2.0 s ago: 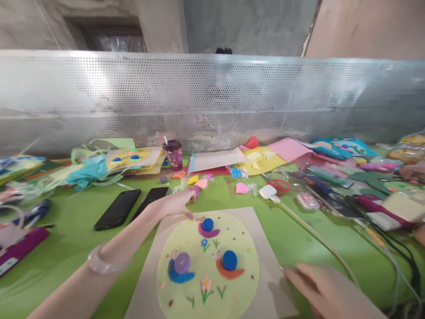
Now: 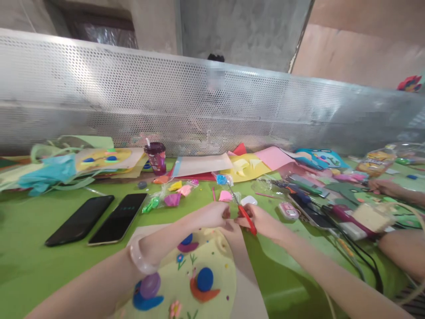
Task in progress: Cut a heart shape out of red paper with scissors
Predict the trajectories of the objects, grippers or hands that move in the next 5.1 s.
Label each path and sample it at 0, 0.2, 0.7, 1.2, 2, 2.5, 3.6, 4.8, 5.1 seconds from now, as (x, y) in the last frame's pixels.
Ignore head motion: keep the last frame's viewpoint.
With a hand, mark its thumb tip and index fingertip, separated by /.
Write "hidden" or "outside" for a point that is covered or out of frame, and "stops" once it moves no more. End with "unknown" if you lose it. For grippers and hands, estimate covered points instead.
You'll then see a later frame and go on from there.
red-handled scissors: (244, 214) (243, 210) (254, 231) (255, 232) (257, 235) (270, 229) (239, 221) (243, 219) (241, 223)
pale pink paper with yellow circle and snails: (185, 275) (185, 275) (186, 269) (185, 270) (185, 272) (185, 246) (174, 251) (170, 246) (173, 216)
left hand: (233, 230)/(228, 219) (233, 223)/(229, 217) (229, 211)/(224, 216) (232, 210)/(224, 215) (232, 213)/(225, 218) (202, 174)/(201, 179) (165, 180)/(164, 185) (156, 177)/(155, 181) (131, 169)/(129, 176)
right hand: (232, 221)/(240, 215) (232, 216)/(240, 210) (243, 233)/(254, 233) (245, 233)/(255, 235) (250, 233)/(259, 238) (256, 227)/(264, 229) (231, 216)/(237, 221) (232, 218)/(243, 222) (230, 221)/(240, 223)

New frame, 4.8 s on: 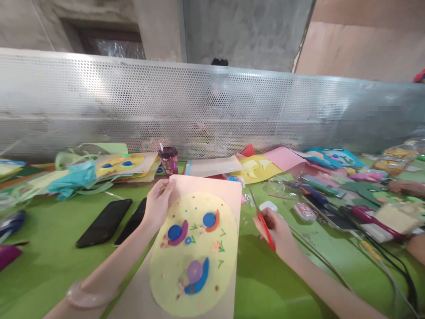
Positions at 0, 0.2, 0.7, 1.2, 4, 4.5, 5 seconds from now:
red-handled scissors: (262, 222) (263, 225) (259, 231) (252, 242) (241, 213) (242, 214) (274, 233)
pale pink paper with yellow circle and snails: (193, 248) (193, 219) (184, 193) (164, 223) hidden (162, 232) (162, 240)
left hand: (174, 181)/(173, 185) (152, 174)/(150, 181) (133, 182)/(134, 186) (90, 229)/(78, 211) unknown
right hand: (250, 220)/(261, 224) (249, 224)/(259, 225) (246, 230)/(253, 233) (242, 238)/(247, 241) (243, 215)/(244, 215) (246, 215)/(245, 215) (264, 232)/(266, 232)

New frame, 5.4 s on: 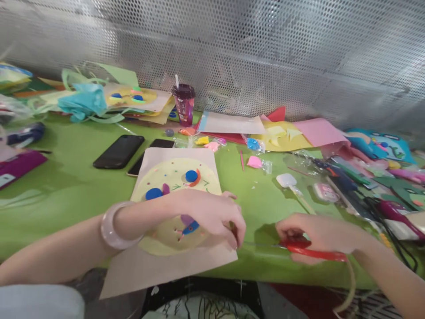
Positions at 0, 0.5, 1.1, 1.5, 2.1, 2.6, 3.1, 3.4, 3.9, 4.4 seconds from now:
red-handled scissors: (299, 249) (285, 254) (285, 255) (284, 256) (284, 257) (284, 257) (284, 256) (283, 257) (283, 257) hidden
left hand: (237, 247)/(234, 253) (237, 256)/(230, 255) (237, 257)/(230, 254) (235, 257)/(231, 257) (236, 260)/(231, 258) (235, 257)/(232, 257) (234, 259)/(232, 259) (234, 258)/(232, 260) (234, 257)/(232, 262) (233, 270)/(234, 253)
right hand: (299, 256)/(298, 246) (292, 269)/(290, 252) (291, 267)/(289, 252) (296, 274)/(291, 254) (294, 270)/(291, 255) (296, 269)/(291, 256) stops

